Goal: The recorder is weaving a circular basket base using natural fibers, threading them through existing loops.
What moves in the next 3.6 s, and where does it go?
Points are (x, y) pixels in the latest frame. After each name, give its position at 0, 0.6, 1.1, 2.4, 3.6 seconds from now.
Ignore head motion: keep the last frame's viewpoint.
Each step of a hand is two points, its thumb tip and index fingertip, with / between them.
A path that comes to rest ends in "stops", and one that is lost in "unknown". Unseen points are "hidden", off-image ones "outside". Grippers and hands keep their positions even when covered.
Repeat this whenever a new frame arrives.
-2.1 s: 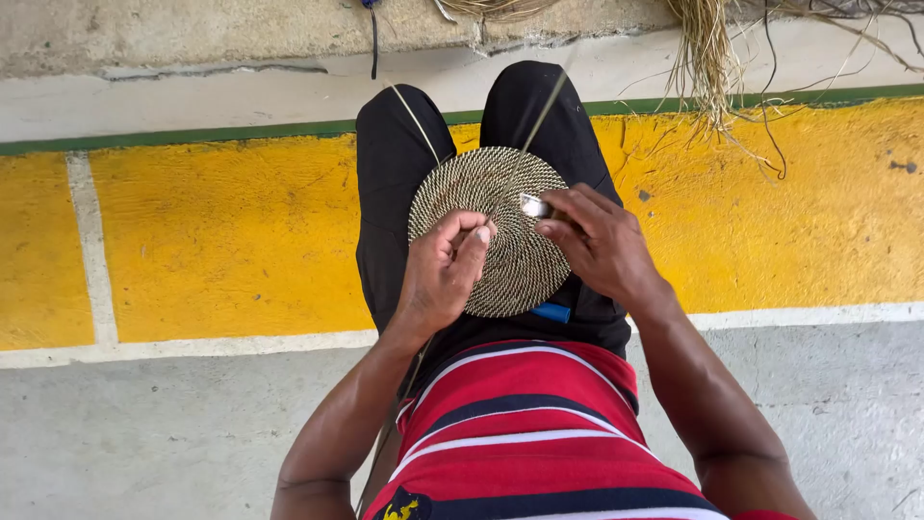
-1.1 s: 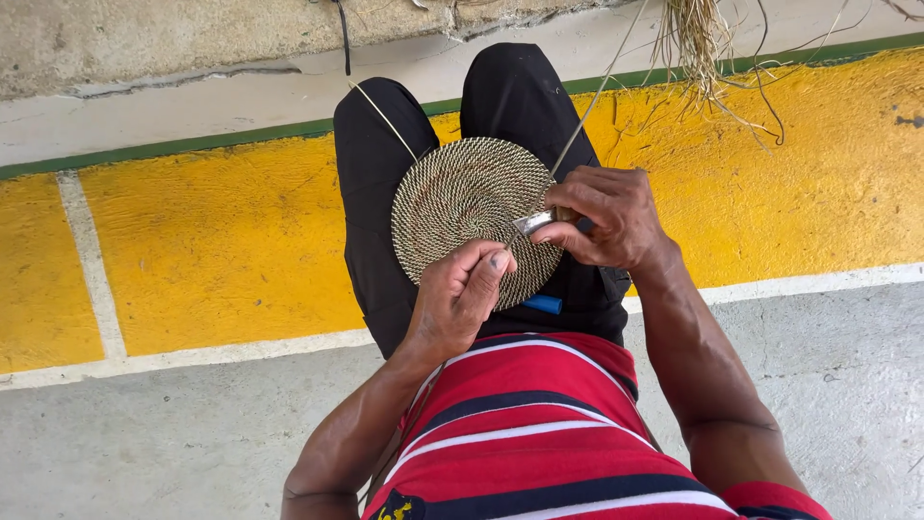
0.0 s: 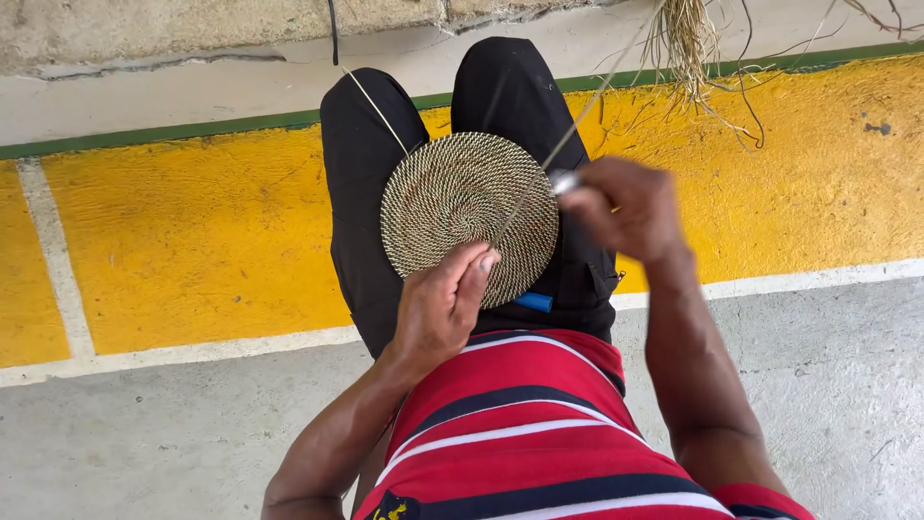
small knife: (570, 182) (571, 163) outside (570, 209) (562, 219)
long fiber strand: (520, 207) (522, 212) (525, 187) (538, 217) (530, 231)
left hand: (489, 261)/(496, 247) (485, 256)/(505, 267) (480, 264)/(496, 280) (499, 270)/(507, 244) (504, 276)/(510, 248)
right hand: (560, 199)/(570, 186) (561, 180)/(568, 169) outside/(638, 32) (564, 227)/(590, 205) (539, 240)/(568, 213)

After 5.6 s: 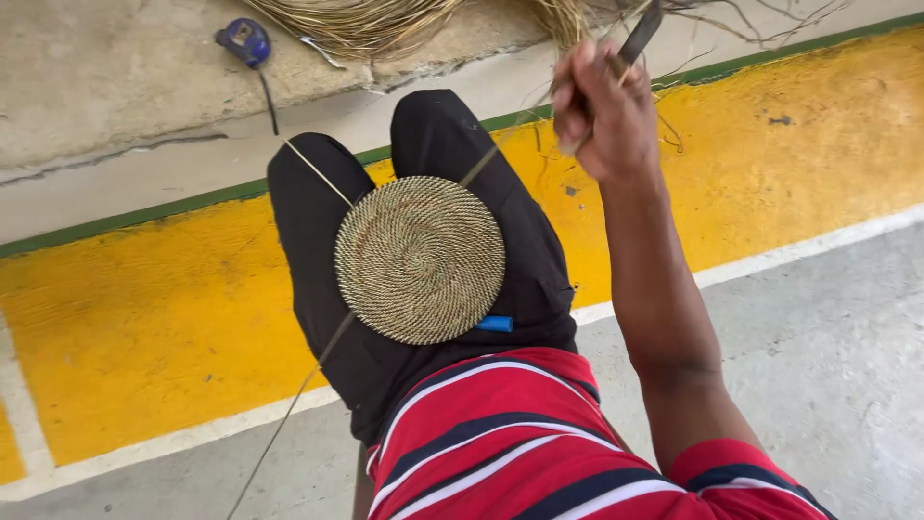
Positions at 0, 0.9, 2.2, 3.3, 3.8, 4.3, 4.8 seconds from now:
small knife: (628, 52) (486, 198) (615, 159) (620, 137) (478, 253) (490, 251) (468, 255)
long fiber strand: (469, 176) (456, 217) (458, 244) (463, 244) (467, 264) (471, 266) (461, 263)
right hand: (597, 47)/(575, 70) (482, 214)/(490, 188) (605, 159)/(611, 160) (583, 166)/(588, 168) (468, 275)/(483, 242) (484, 273)/(499, 240) (463, 270)/(479, 242)

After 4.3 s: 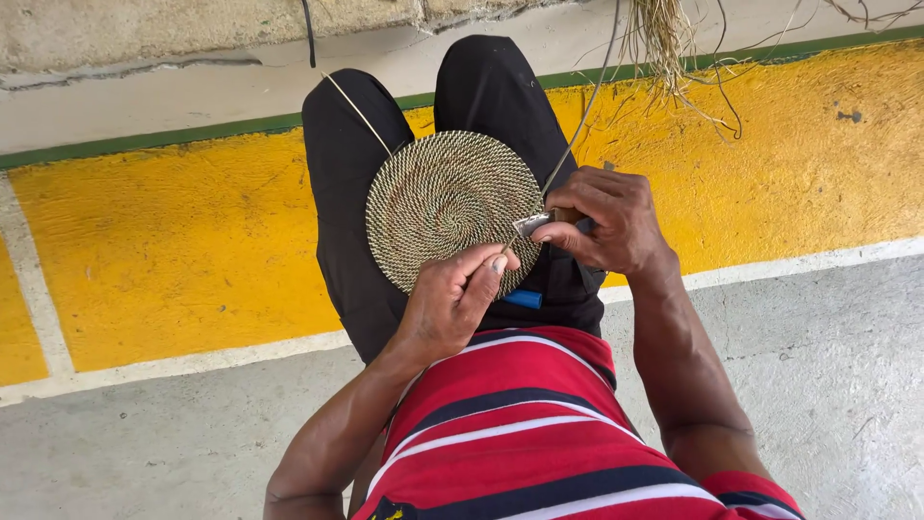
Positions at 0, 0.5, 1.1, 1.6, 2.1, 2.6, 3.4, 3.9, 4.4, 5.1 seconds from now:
small knife: (543, 221) (519, 222) (659, 155) (713, 118) (550, 181) (566, 203) (532, 215) (598, 175) (533, 205) (539, 210)
long fiber strand: (520, 234) (510, 230) (537, 202) (572, 162) (525, 179) (542, 213) (520, 215) (531, 208) (517, 209) (521, 207)
left hand: (500, 262)/(514, 261) (494, 260)/(503, 240) (472, 290)/(479, 264) (436, 287)/(443, 263) (504, 213)/(519, 219) (518, 234)/(535, 259) (506, 246)/(518, 245) (499, 252)/(516, 248) (493, 231)/(516, 254) (498, 246)/(518, 254)
right hand: (532, 244)/(554, 210) (511, 238)/(532, 210) (636, 152)/(633, 136) (657, 108)/(625, 122) (543, 192)/(559, 175) (539, 233)/(573, 193) (516, 241)/(543, 203) (596, 189)/(614, 174) (515, 229)/(543, 192) (529, 226)/(555, 197)

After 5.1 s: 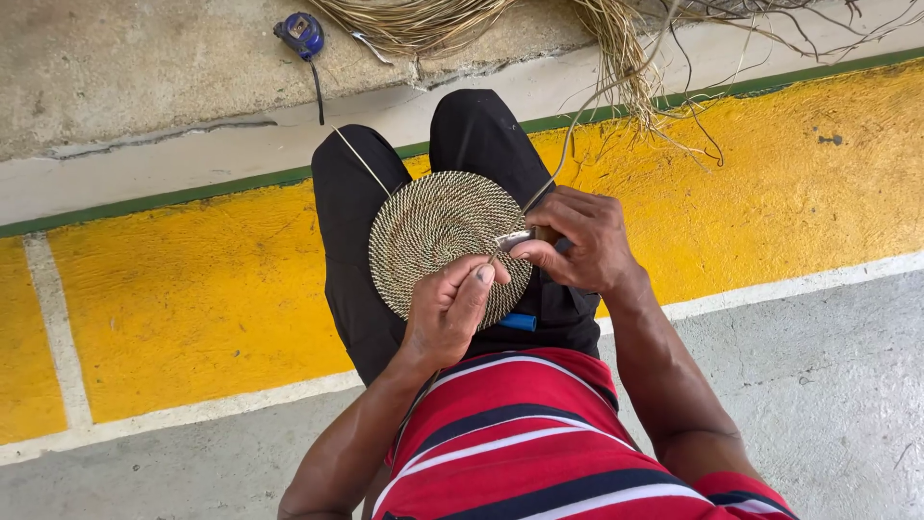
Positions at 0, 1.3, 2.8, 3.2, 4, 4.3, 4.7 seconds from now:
small knife: (523, 237) (529, 211) (517, 239) (526, 243) (495, 224) (543, 184) (608, 156)
long fiber strand: (505, 234) (509, 208) (510, 213) (519, 221) (486, 217) (489, 205) (545, 268)
left hand: (485, 270)/(505, 278) (490, 232)/(507, 244) (494, 268)/(498, 251) (505, 273)/(506, 251) (456, 240)/(483, 254) (454, 245)/(481, 261) (502, 297)/(517, 298)
right hand: (514, 252)/(536, 224) (535, 216)/(543, 194) (509, 255)/(521, 230) (517, 260)/(529, 233) (489, 239)/(502, 212) (529, 209)/(542, 189) (558, 161)/(552, 170)

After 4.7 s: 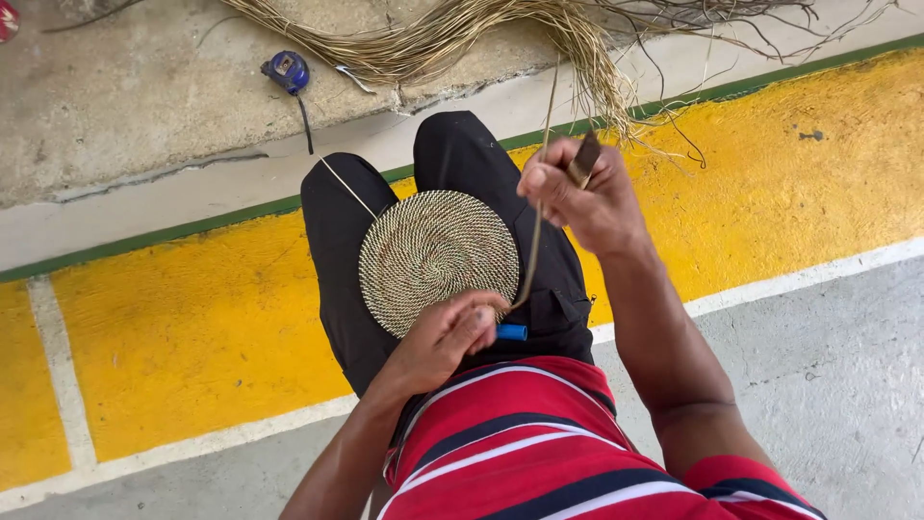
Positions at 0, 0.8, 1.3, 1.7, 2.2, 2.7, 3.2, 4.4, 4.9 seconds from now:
small knife: (582, 166) (508, 235) (542, 243) (704, 140) (508, 248) (584, 198) (492, 241) (565, 199) (546, 200)
long fiber strand: (528, 277) (493, 251) (503, 265) (473, 269) (488, 263) (486, 264) (469, 259) (492, 266) (490, 268)
left hand: (488, 308)/(504, 308) (486, 269)/(500, 271) (487, 291)/(500, 282) (445, 303)/(460, 296) (479, 275)/(500, 273) (465, 284)/(479, 264) (467, 274)/(480, 263) (481, 305)/(474, 290) (475, 300)/(479, 284)
right hand: (534, 173)/(530, 182) (496, 258)/(518, 221) (527, 270)/(557, 227) (628, 195)/(628, 183) (499, 270)/(521, 237) (617, 184)/(623, 187) (478, 257)/(501, 230) (522, 206)/(518, 225) (512, 209)/(503, 243)

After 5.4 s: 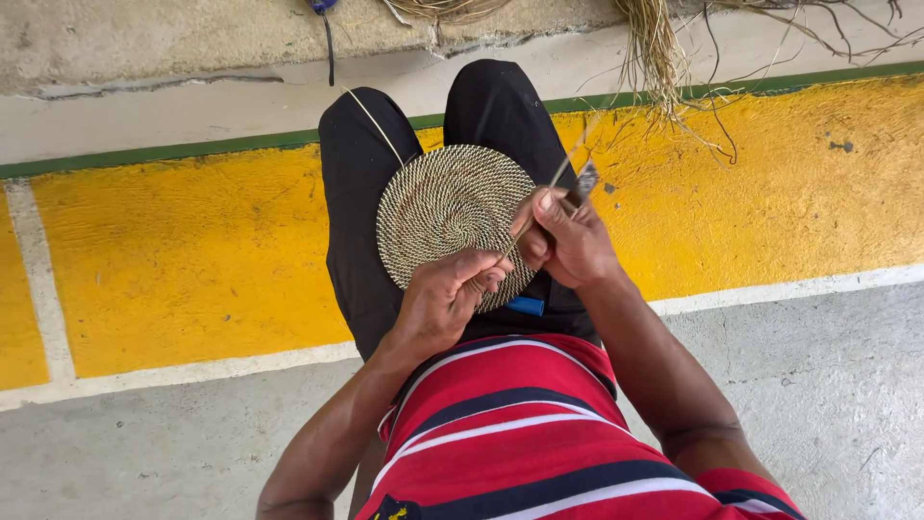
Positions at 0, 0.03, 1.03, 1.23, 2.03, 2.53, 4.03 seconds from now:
small knife: (577, 192) (582, 192) (573, 195) (575, 194) (649, 126) (575, 189) (567, 176)
long fiber strand: (511, 247) (511, 245) (512, 225) (512, 226) (548, 200) (518, 230) (500, 218)
left hand: (494, 273)/(507, 257) (496, 271)/(506, 260) (497, 249)/(489, 288) (498, 251)/(487, 290) (501, 267)/(495, 280) (504, 261)/(506, 259) (487, 256)/(481, 267)
right hand: (543, 195)/(523, 226) (544, 196)/(525, 225) (522, 203)/(515, 195) (529, 193)/(513, 182) (599, 123)/(586, 124) (528, 200)/(511, 185) (528, 186)/(515, 164)

